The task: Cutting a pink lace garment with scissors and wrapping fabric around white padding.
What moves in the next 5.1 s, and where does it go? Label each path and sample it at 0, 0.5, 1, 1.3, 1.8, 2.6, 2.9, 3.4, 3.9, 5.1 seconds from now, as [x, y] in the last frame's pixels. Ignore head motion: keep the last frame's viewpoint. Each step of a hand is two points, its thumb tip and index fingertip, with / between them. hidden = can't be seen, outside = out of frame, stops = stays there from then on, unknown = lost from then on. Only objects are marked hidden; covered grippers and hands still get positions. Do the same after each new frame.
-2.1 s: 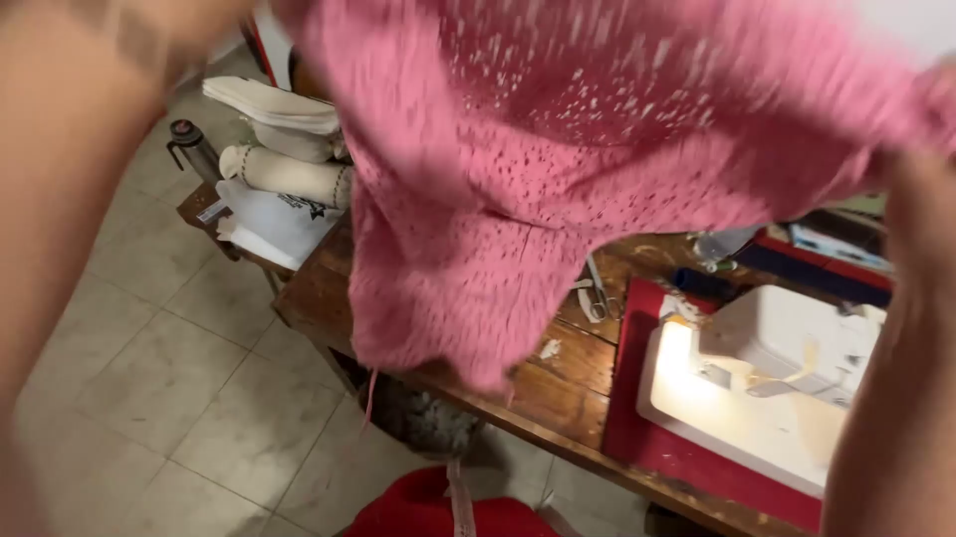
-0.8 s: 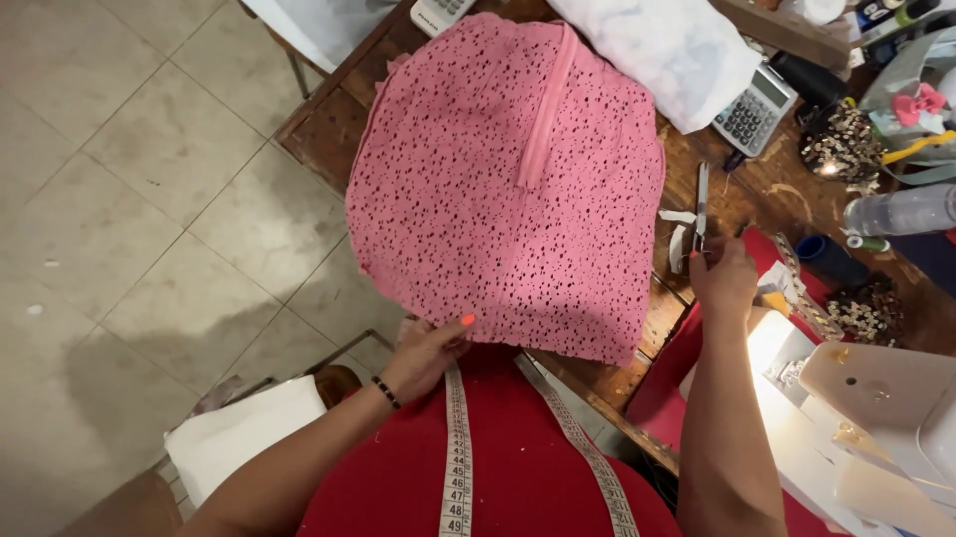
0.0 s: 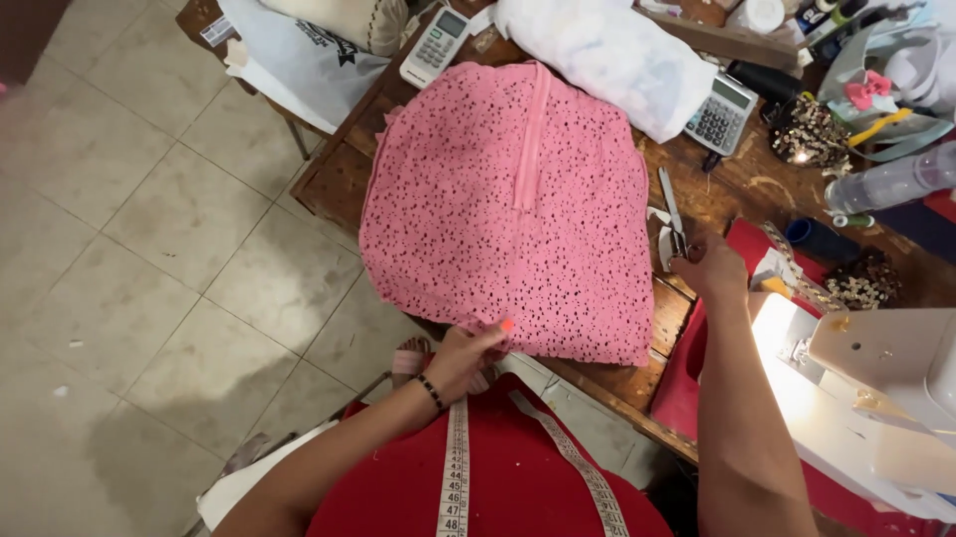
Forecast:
metal scissors: [674, 219] [673, 216] [677, 216] [713, 205] [583, 343] [584, 347] [536, 399] [519, 398] [508, 378] [503, 381]
left hand: [510, 328]/[499, 315] [508, 347]/[504, 335] [505, 343]/[504, 332] [499, 334]/[498, 347] [500, 340]/[501, 347] [506, 347]/[504, 350] [502, 347]/[500, 350] [497, 352]/[493, 357] stops
right hand: [671, 258]/[693, 245] [670, 262]/[687, 250] [676, 267]/[703, 243] [701, 262]/[719, 252] [535, 370]/[556, 373] [533, 357]/[550, 360] [509, 441]/[512, 438] [504, 453]/[501, 457] [485, 424]/[480, 426] [474, 427]/[481, 439]

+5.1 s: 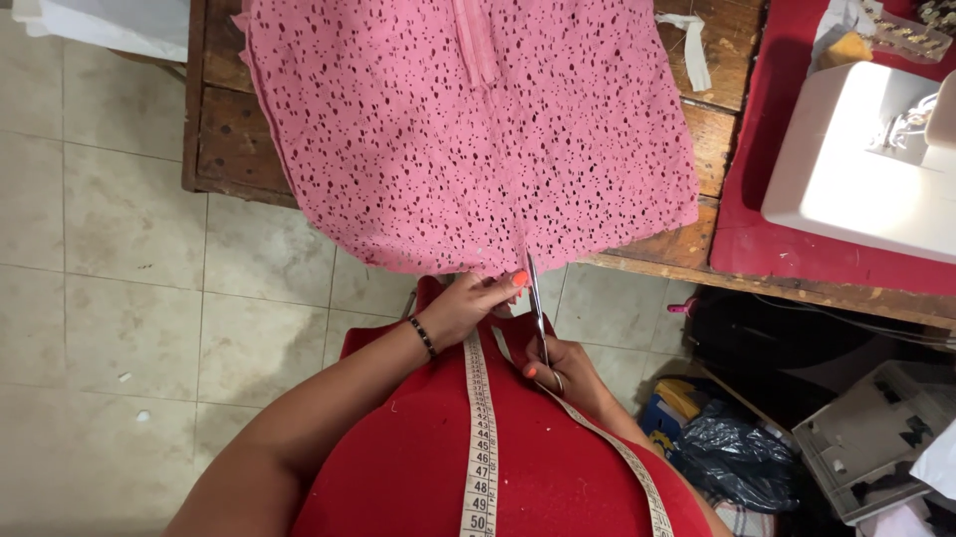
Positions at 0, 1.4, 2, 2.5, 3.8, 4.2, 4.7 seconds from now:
pink lace garment: [471, 107] [475, 99] [475, 100] [469, 96] [462, 91] stops
metal scissors: [538, 316] [534, 272] [540, 269] [540, 241] [536, 217] [530, 189] [529, 167]
left hand: [523, 280]/[520, 287] [519, 289]/[527, 280] [513, 294]/[516, 297] [512, 299]/[510, 307] [516, 301]/[505, 319] [514, 306]/[507, 322] [502, 314]/[519, 303]
right hand: [523, 367]/[534, 369] [520, 319]/[532, 323] [527, 320]/[536, 324] [523, 293]/[537, 300] [518, 271]/[535, 287] [511, 234]/[531, 257] [515, 217]/[533, 241]

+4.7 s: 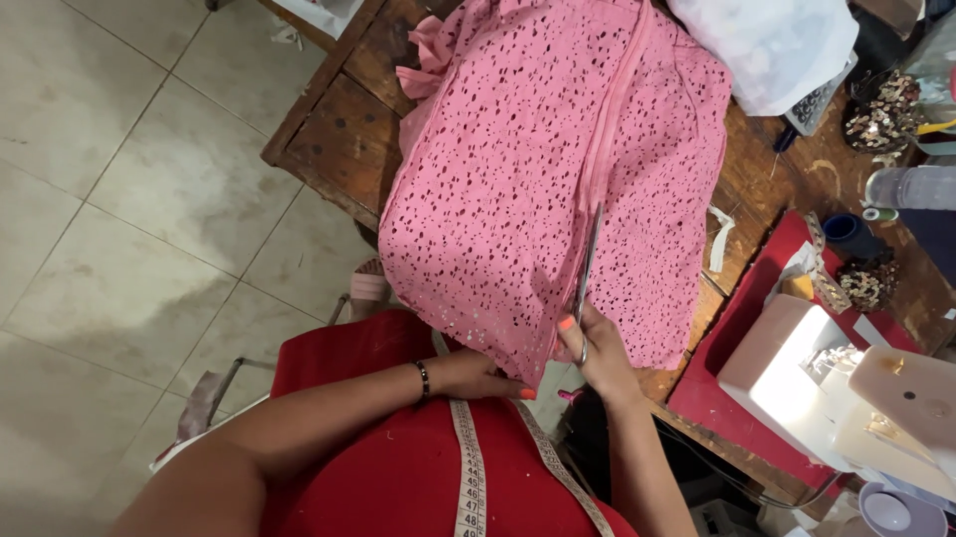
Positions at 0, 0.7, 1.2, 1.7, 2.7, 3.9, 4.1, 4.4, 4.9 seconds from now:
pink lace garment: [556, 182] [554, 181] [555, 175] [574, 196] outside [626, 240] [624, 228] [625, 230] [687, 218]
metal scissors: [586, 277] [583, 282] [580, 268] [608, 326] hidden [706, 427] [703, 421] [668, 440] [694, 336]
left hand: [513, 396]/[520, 385] [510, 388]/[519, 373] [501, 385]/[506, 366] [536, 396]/[541, 368] unknown
right hand: [561, 317]/[558, 337] [549, 321]/[561, 343] [552, 303]/[555, 317] [558, 362]/[569, 354] outside [649, 414]/[664, 428] [649, 404]/[665, 416] [605, 402]/[624, 406] [636, 336]/[652, 323]

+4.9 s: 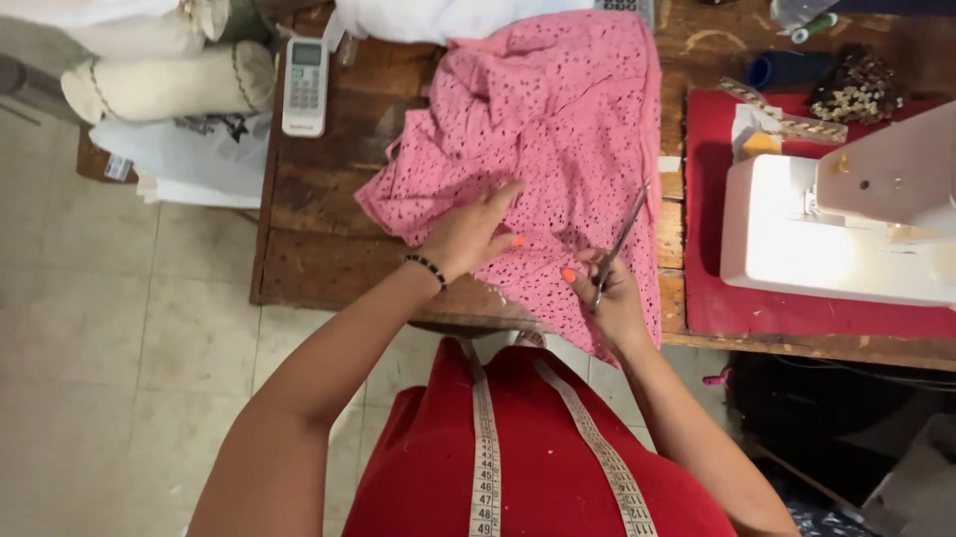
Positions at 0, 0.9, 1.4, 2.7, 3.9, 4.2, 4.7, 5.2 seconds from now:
pink lace garment: [530, 161] [521, 194] [499, 188] [497, 185] [497, 178] stops
metal scissors: [617, 246] [670, 242] [666, 192] [658, 210] [667, 255] [674, 226] stops
left hand: [517, 242]/[522, 185] [433, 351]/[425, 348] [441, 323]/[442, 318] [600, 268]/[597, 245] [589, 256]/[593, 242] [581, 258]/[589, 252] [574, 250]/[580, 250] [580, 256]/[587, 246]
right hand: [562, 275]/[576, 257] [635, 267]/[656, 261] [616, 223]/[636, 224] [616, 246]/[634, 245] [644, 297]/[668, 281] [582, 275]/[604, 236] [600, 247]/[600, 248] [590, 253]/[604, 240]

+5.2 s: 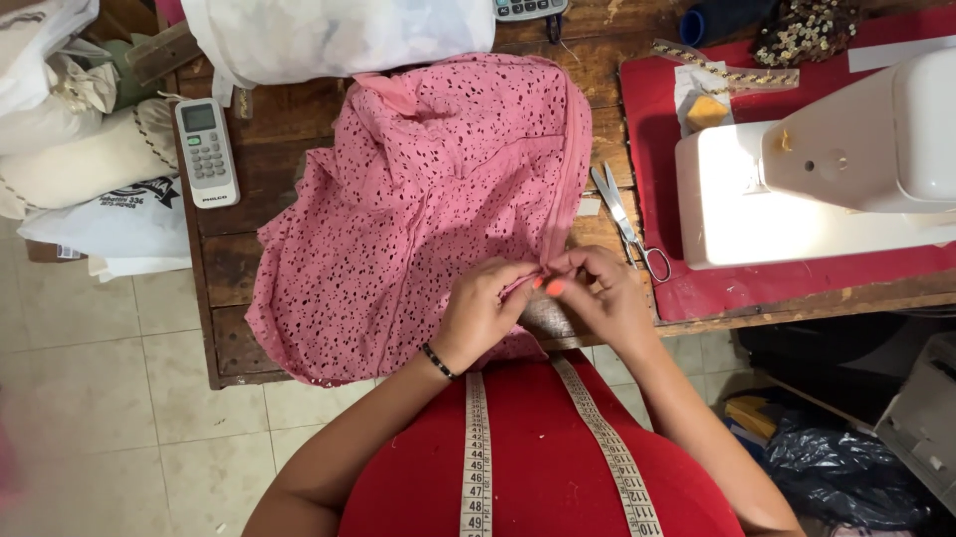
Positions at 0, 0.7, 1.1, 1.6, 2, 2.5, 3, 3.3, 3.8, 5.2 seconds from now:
metal scissors: [627, 228] [627, 228] [627, 228] [627, 228] [624, 218] [620, 221] [636, 323] [615, 377] [586, 371] [570, 338]
left hand: [533, 283]/[538, 270] [530, 281]/[541, 271] [527, 280]/[530, 282] [555, 291]/[554, 294] [544, 304]/[545, 304] [546, 318]/[554, 308] [541, 326]/[551, 316] [527, 314]/[534, 295] [526, 324]/[533, 304] [545, 345]/[553, 340]
right hand: [538, 286]/[551, 269] [549, 275]/[552, 271] [557, 255]/[560, 259] [573, 289]/[576, 281] [626, 260]/[637, 248] [628, 259]/[639, 238] [627, 350]/[623, 367] [571, 428]/[582, 422] [618, 425]/[589, 396] [558, 384]/[562, 387]

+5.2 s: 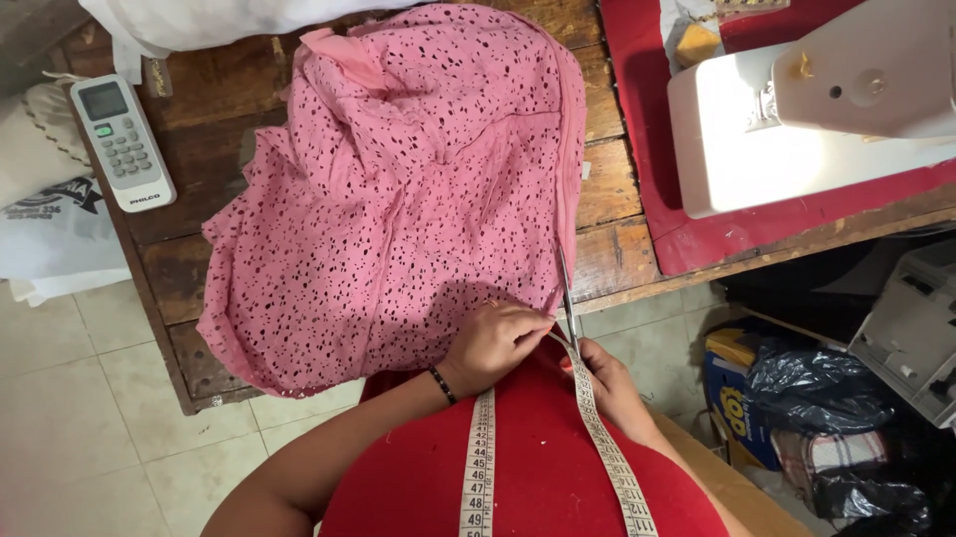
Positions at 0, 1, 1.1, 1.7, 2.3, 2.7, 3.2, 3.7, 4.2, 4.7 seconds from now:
pink lace garment: [406, 206] [421, 198] [420, 199] [374, 283] [413, 280] [468, 263] [635, 326] [484, 30] [490, 237] [496, 268]
metal scissors: [571, 316] [634, 312] [640, 291] outside outside [953, 16] hidden outside [666, 251] [617, 422]
left hand: [547, 329]/[554, 323] [493, 238]/[508, 230] [488, 234]/[504, 227] unknown
right hand: [561, 363]/[564, 365] [615, 372]/[620, 378] [614, 338]/[613, 338] [553, 72]/[566, 54] outside [726, 135]/[758, 119] unknown

